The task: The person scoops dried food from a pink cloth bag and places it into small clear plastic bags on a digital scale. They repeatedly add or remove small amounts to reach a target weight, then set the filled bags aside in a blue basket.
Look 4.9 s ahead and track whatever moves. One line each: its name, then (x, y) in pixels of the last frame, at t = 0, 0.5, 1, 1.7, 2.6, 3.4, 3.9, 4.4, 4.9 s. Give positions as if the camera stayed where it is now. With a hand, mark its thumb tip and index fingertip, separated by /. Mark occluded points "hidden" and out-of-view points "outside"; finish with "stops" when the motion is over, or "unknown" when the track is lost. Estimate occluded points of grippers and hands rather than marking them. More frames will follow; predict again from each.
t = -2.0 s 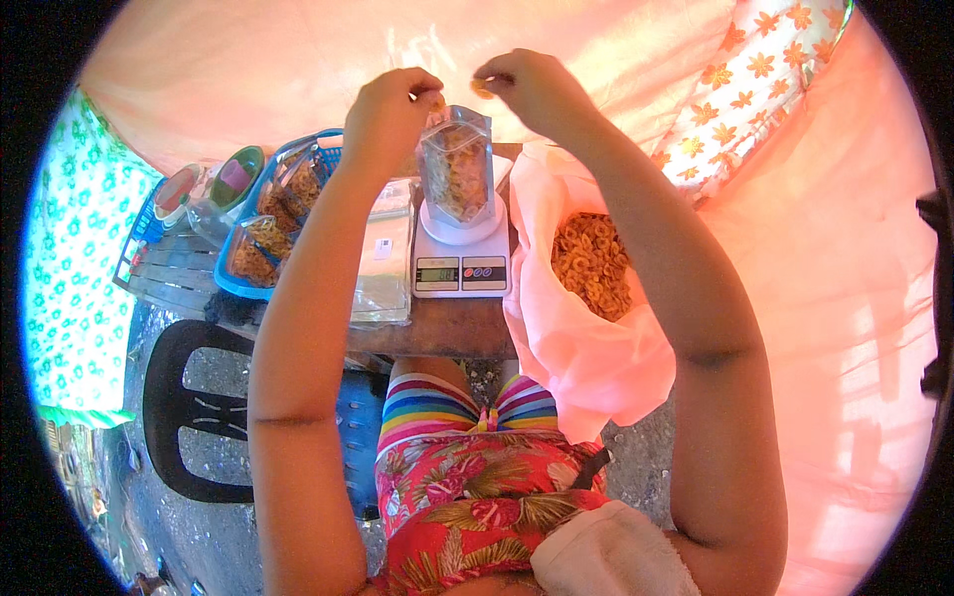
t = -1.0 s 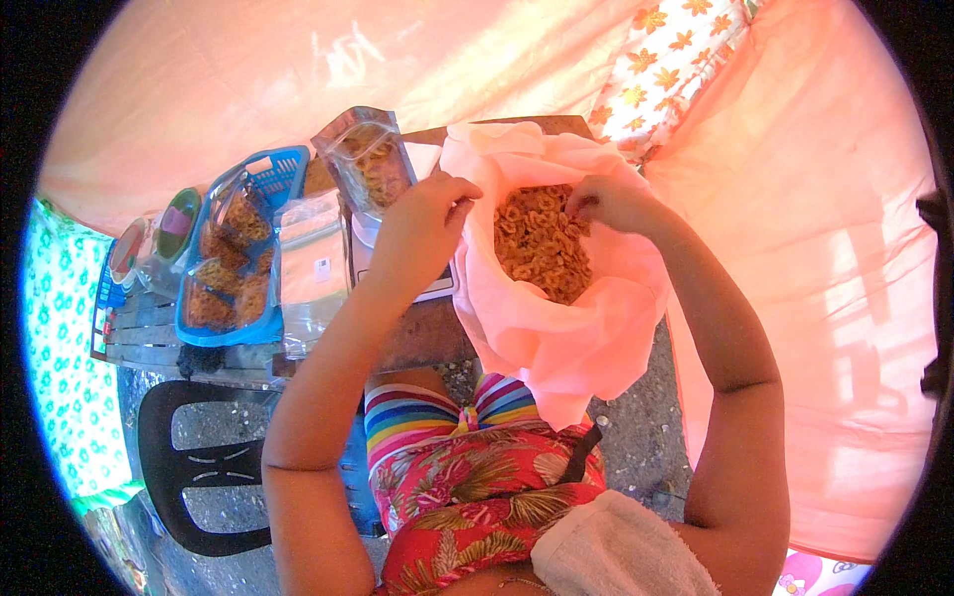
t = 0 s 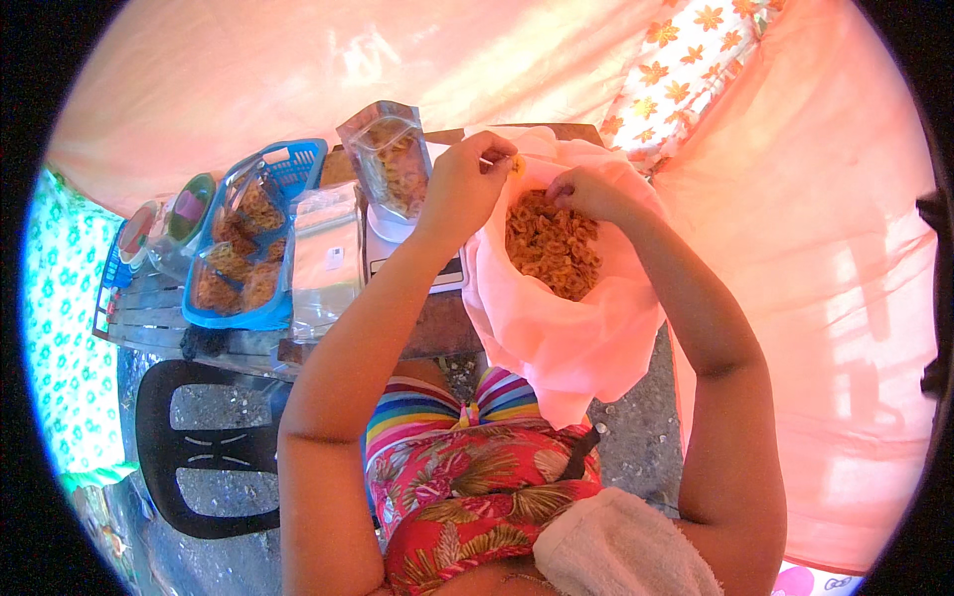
pinch of dried food: (514, 165) (493, 187) (479, 137) (370, 111) hidden hidden hidden hidden hidden
pinch of dried food: hidden hidden hidden hidden hidden (519, 210) (496, 176) (470, 138) (439, 97)
left hand: (509, 161)/(508, 155) (493, 177)/(492, 174) (471, 134)/(464, 129) (363, 94)/(366, 91) (481, 240)/(484, 230) (508, 214)/(509, 202) (487, 181)/(486, 171) (543, 243)/(540, 247) (428, 99)/(431, 94)
right hand: (551, 200)/(543, 193) (536, 193)/(535, 189) (558, 201)/(550, 193) (557, 225)/(563, 206) (570, 215)/(556, 210) (532, 208)/(526, 209) (569, 229)/(568, 226) (598, 211)/(592, 206) (571, 189)/(572, 188)

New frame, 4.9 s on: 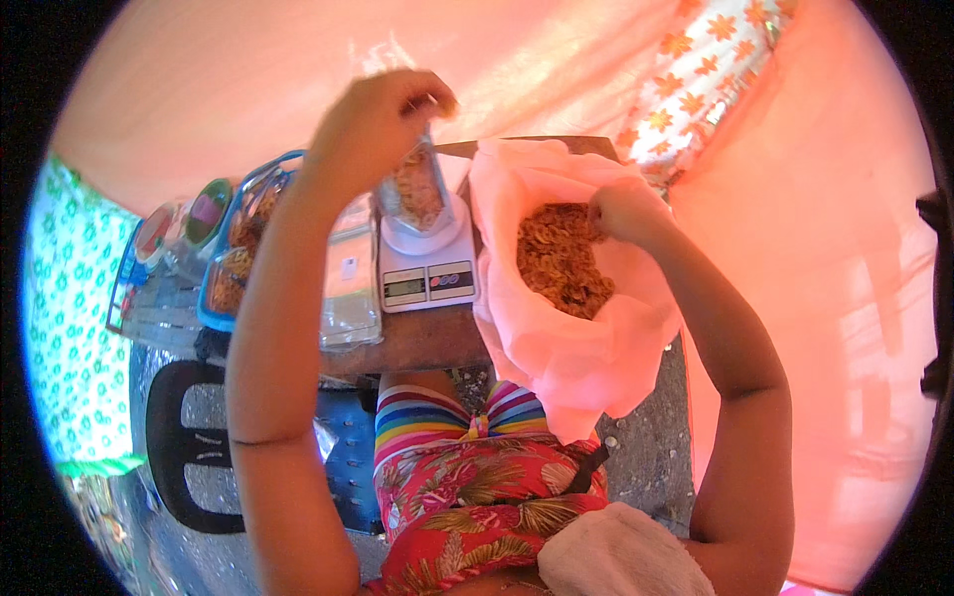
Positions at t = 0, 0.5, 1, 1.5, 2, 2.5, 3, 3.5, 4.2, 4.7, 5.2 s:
left hand: (438, 115)/(442, 109) (356, 119)/(359, 107) (377, 192)/(381, 177) (541, 327)/(545, 305) (512, 325)/(521, 316) (498, 334)/(507, 325) (514, 400)/(528, 371) outside (515, 181)/(517, 171) (390, 122)/(389, 117) (538, 196)/(540, 194)
right hand: (584, 204)/(585, 203) (398, 107)/(398, 97) (569, 213)/(569, 201) (558, 279)/(563, 248) (545, 273)/(529, 255) (591, 226)/(575, 208) (556, 220)/(546, 217) (553, 201)/(540, 200) (559, 199)/(557, 192) (560, 237)/(556, 215) (593, 213)/(587, 208)

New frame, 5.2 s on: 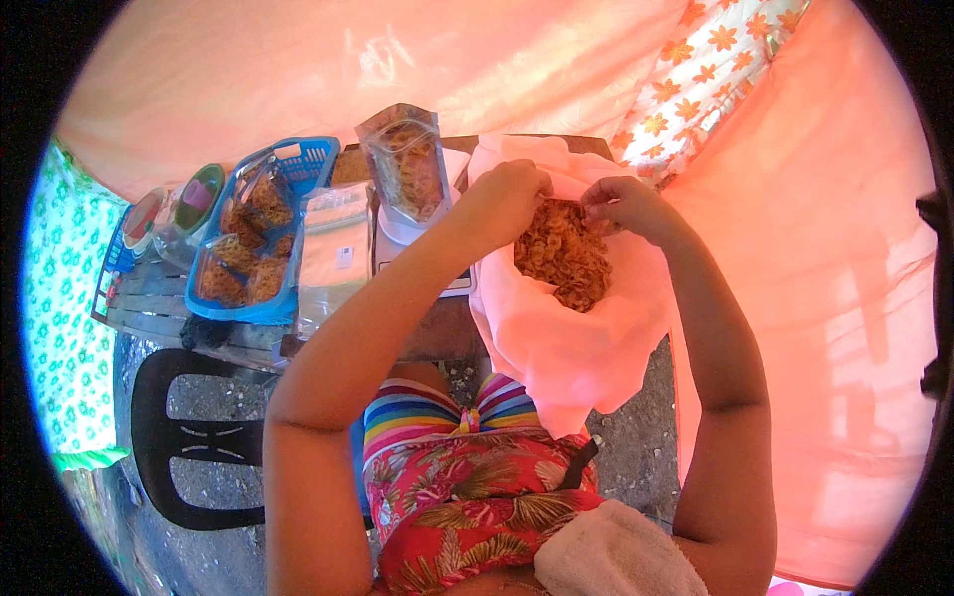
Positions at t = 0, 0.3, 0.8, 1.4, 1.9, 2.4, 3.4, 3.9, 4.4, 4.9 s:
pinch of dried food: hidden hidden hidden hidden (557, 209) (408, 106) hidden hidden hidden hidden
pinch of dried food: hidden hidden hidden hidden hidden hidden hidden (573, 225) (562, 203) (555, 200)
left hand: (540, 192)/(541, 190) (544, 190)/(543, 188) (536, 224)/(535, 222) (536, 189)/(536, 187) (470, 158)/(467, 150) (355, 127)/(357, 106) (513, 288)/(512, 257) (501, 269)/(504, 242) (552, 220)/(561, 203) (549, 201)/(546, 197)
right hand: (591, 211)/(584, 206) (576, 220)/(576, 219) (578, 241)/(574, 237) (545, 212)/(537, 203) (558, 199)/(561, 195) (411, 93)/(409, 87) (567, 242)/(557, 233) (583, 229)/(560, 217) (568, 208)/(547, 192) (568, 202)/(555, 192)

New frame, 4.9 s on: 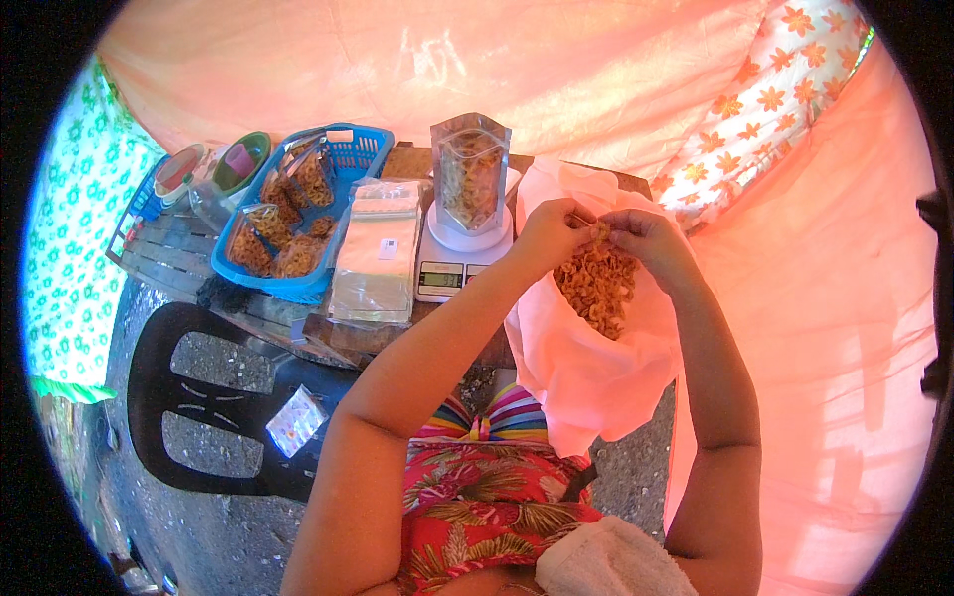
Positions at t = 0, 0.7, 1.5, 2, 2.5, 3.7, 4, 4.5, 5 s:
pinch of dried food: hidden hidden hidden hidden hidden hidden (601, 236) (606, 208) (474, 112)
left hand: (595, 231)/(593, 227) (583, 228)/(587, 220) (562, 227)/(576, 216) (561, 223)/(575, 211) (567, 225)/(577, 214) (592, 227)/(593, 220) (595, 232)/(595, 223) (604, 203)/(601, 195) (480, 109)/(476, 100)
right hand: (613, 236)/(601, 224) (597, 245)/(594, 227) (626, 244)/(625, 237) (579, 253)/(575, 245) (603, 270)/(600, 262) (584, 249)/(583, 241) (613, 243)/(607, 237) (615, 222)/(612, 213) (599, 249)/(593, 242)

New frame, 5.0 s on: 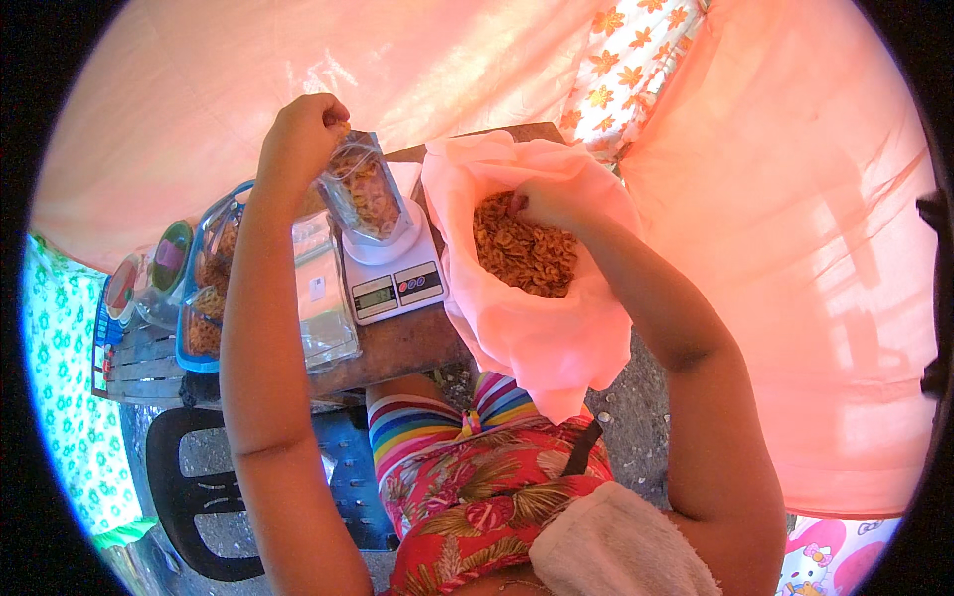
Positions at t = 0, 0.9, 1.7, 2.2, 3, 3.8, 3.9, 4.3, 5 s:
pinch of dried food: hidden hidden hidden hidden hidden (505, 199) (506, 197) (512, 193) (349, 132)
left hand: (344, 124)/(338, 117) (485, 223)/(485, 214) (474, 278)/(475, 269) (468, 264)/(470, 252) (494, 218)/(497, 212) (497, 204)/(494, 194) (502, 204)/(502, 193) (505, 187)/(512, 183) (355, 126)/(351, 120)
right hand: (516, 209)/(508, 204) (502, 284)/(504, 223) (535, 219)/(522, 209) (540, 200)/(532, 201) (546, 190)/(541, 188) (519, 203)/(520, 199) (515, 200)/(515, 200) (518, 181)/(513, 175) (559, 236)/(556, 230)

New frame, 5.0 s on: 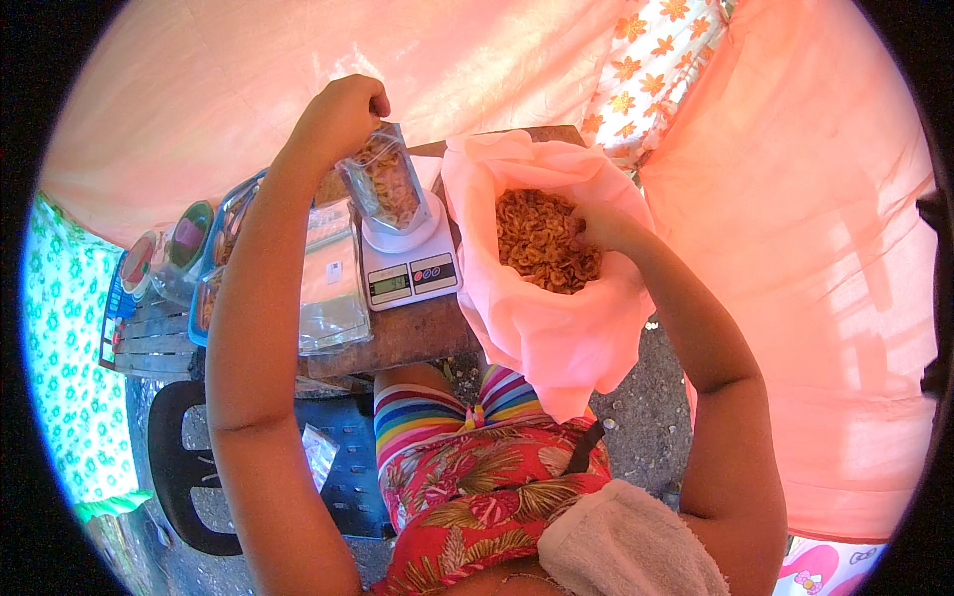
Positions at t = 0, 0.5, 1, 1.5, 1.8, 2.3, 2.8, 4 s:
pinch of dried food: hidden (536, 182) (499, 181) (493, 175) (492, 176) hidden hidden (395, 113)
left hand: (380, 117)/(377, 110) (462, 137)/(465, 128) (500, 170)/(499, 166) (493, 166)/(495, 163) (486, 164)/(493, 166) (491, 169)/(495, 171) (490, 179)/(498, 175) (391, 110)/(392, 106)
right hand: (575, 236)/(572, 230) (544, 183)/(542, 182) (547, 221)/(544, 187) (563, 210)/(553, 204) (552, 217)/(544, 216) (556, 226)/(547, 218) (585, 265)/(582, 256) (509, 230)/(500, 219)

